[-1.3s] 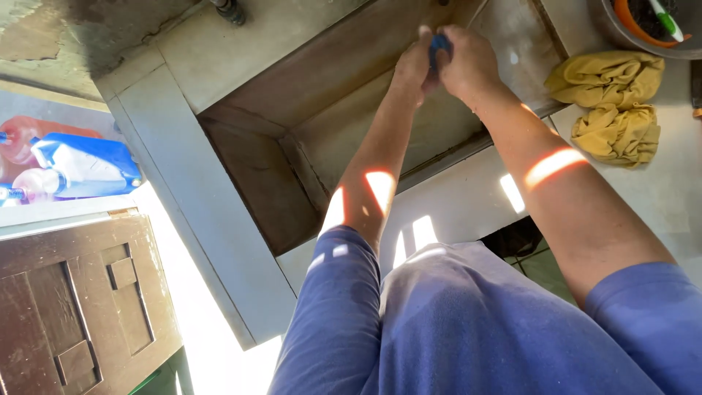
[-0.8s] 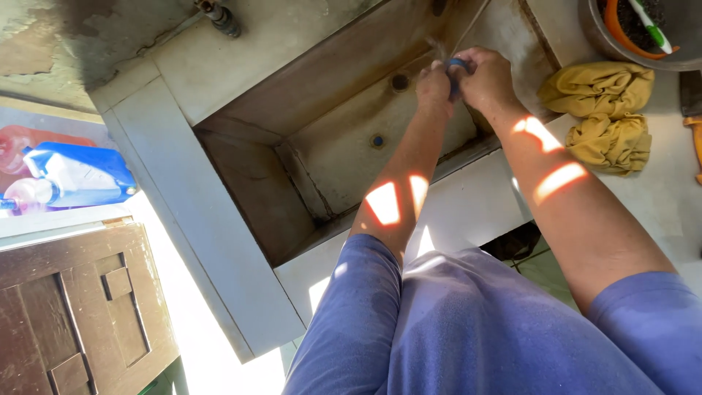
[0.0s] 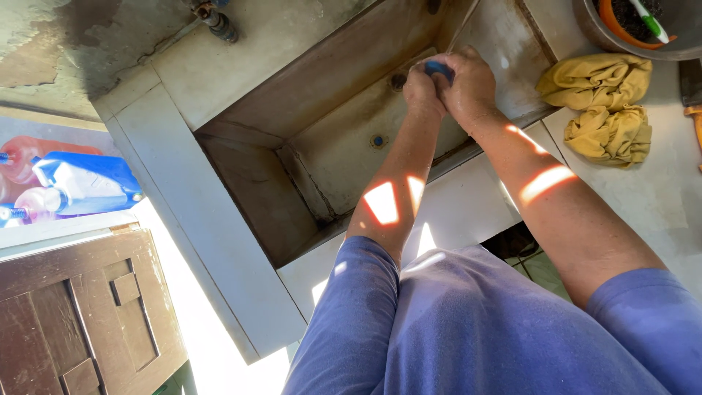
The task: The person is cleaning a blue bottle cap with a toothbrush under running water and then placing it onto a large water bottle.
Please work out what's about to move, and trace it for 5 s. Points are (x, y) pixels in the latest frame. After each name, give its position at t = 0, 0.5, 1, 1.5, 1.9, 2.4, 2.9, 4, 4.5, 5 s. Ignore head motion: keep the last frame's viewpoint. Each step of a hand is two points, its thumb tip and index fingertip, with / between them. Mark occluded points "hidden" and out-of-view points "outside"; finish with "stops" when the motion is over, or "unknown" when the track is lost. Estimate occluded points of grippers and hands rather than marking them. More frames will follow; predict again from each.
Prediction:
blue bottle cap: (439, 72) (437, 70) (433, 74) (395, 53) (397, 163) (392, 119) (396, 118) hidden outside hidden
left hand: (418, 66)/(436, 58) (417, 65)/(431, 58) (411, 64)/(425, 60) (384, 45)/(391, 40) (388, 160)/(389, 160) (384, 122)/(381, 121) (388, 116)/(386, 120) (653, 74)/(642, 71) outside unknown
right hand: (441, 78)/(432, 64) (438, 76)/(431, 62) (436, 77)/(431, 61) (396, 61)/(397, 46) (400, 146)/(395, 138) (397, 116)/(390, 100) (402, 113)/(395, 104) (645, 130)/outside outside unknown

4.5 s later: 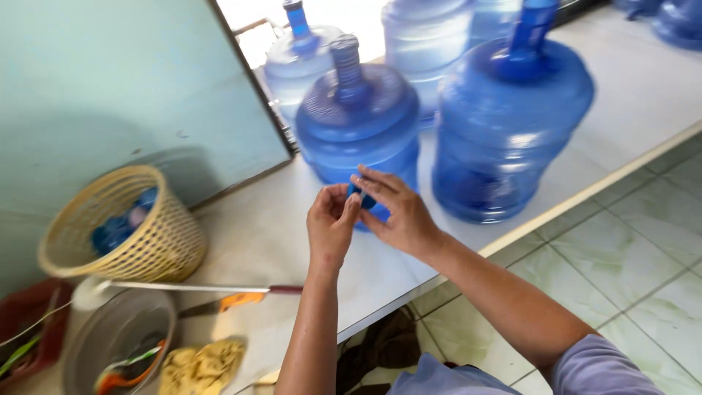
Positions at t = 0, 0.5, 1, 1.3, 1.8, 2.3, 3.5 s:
blue bottle cap: (361, 195) outside outside outside outside outside hidden
left hand: (356, 195)/(351, 193) outside outside outside outside outside outside
right hand: (360, 212)/(353, 178) outside outside outside outside outside outside

